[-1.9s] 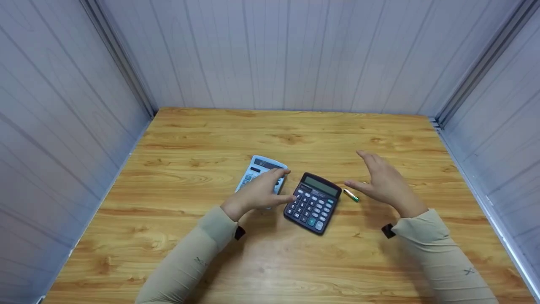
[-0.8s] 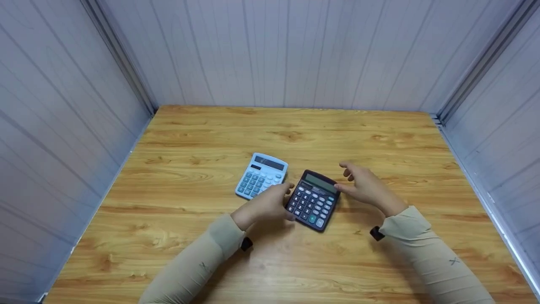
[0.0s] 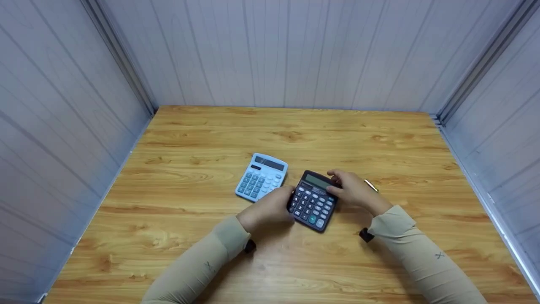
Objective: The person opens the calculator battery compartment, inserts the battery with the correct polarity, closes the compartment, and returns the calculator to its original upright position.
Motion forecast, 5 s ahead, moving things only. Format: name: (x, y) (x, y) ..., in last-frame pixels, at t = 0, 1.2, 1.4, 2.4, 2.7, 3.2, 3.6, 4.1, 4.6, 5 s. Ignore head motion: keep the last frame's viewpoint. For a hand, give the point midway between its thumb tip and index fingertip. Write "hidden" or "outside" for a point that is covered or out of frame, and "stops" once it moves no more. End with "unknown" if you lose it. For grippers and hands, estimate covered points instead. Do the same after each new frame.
black calculator: (313, 201) (314, 198) (314, 195) (319, 183) (320, 183) (320, 186) (319, 184) (320, 180) (310, 171) (310, 165)
left hand: (294, 206) (295, 201) (292, 197) (298, 187) (300, 190) (303, 190) (303, 188) (301, 181) (299, 174) (296, 171)
right hand: (324, 179) (324, 177) (325, 175) (334, 166) (333, 166) (332, 169) (332, 170) (335, 157) stops

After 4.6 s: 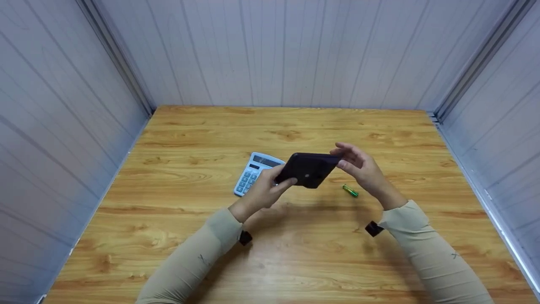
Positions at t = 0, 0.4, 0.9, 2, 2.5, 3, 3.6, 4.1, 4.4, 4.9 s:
left hand: (297, 173) (295, 170) (296, 169) (290, 164) stops
right hand: (334, 152) (330, 153) (329, 156) (323, 162) (320, 161) (317, 160) (317, 161) (317, 161) (317, 163) (317, 166)

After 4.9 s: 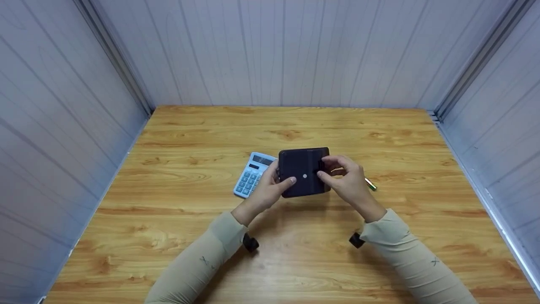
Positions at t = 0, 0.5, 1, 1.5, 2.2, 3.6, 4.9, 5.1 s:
black calculator: (305, 172) (303, 171) (303, 171) (301, 170) (296, 167) stops
black battery cover: (322, 167) (321, 168) (321, 167) (327, 164) (333, 167) (327, 206) (326, 213) (326, 212)
left hand: (292, 167) (291, 166) (290, 166) (288, 165) (283, 163) stops
right hand: (317, 166) (316, 167) (317, 167) (321, 163) (327, 166) (322, 208) (321, 216) (321, 216)

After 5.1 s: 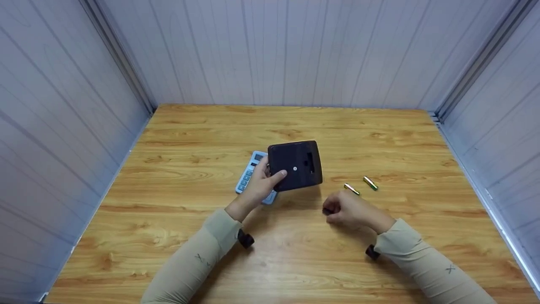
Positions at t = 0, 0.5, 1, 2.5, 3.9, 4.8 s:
green and gold battery: (352, 189) (352, 189) (352, 189) (352, 189) (347, 188) (346, 176)
right hand: (323, 214) (322, 213) (329, 202) (346, 183) (343, 190) (341, 177)

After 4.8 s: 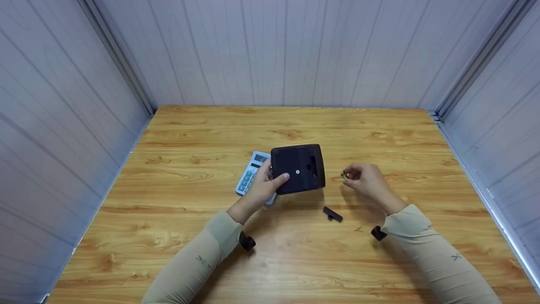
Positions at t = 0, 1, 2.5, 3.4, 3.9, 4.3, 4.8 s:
green and gold battery: (345, 176) (341, 169) (330, 169) (323, 170) (322, 173) stops
right hand: (341, 177) (335, 169) (326, 167) (320, 167) (321, 166) stops

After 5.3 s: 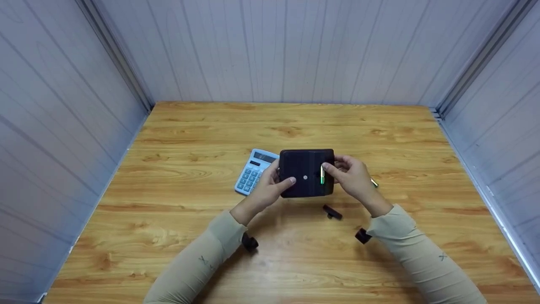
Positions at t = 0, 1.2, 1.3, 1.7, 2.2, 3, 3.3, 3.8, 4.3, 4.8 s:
black battery cover: (332, 212) (332, 212) (332, 212) (332, 212) (332, 212) (329, 210) (330, 209) (329, 209) (330, 210) (335, 196)
right hand: (323, 160) (329, 180) (329, 182) (329, 189) (328, 200) (326, 211) (327, 212) (326, 212) (328, 213) (331, 199)

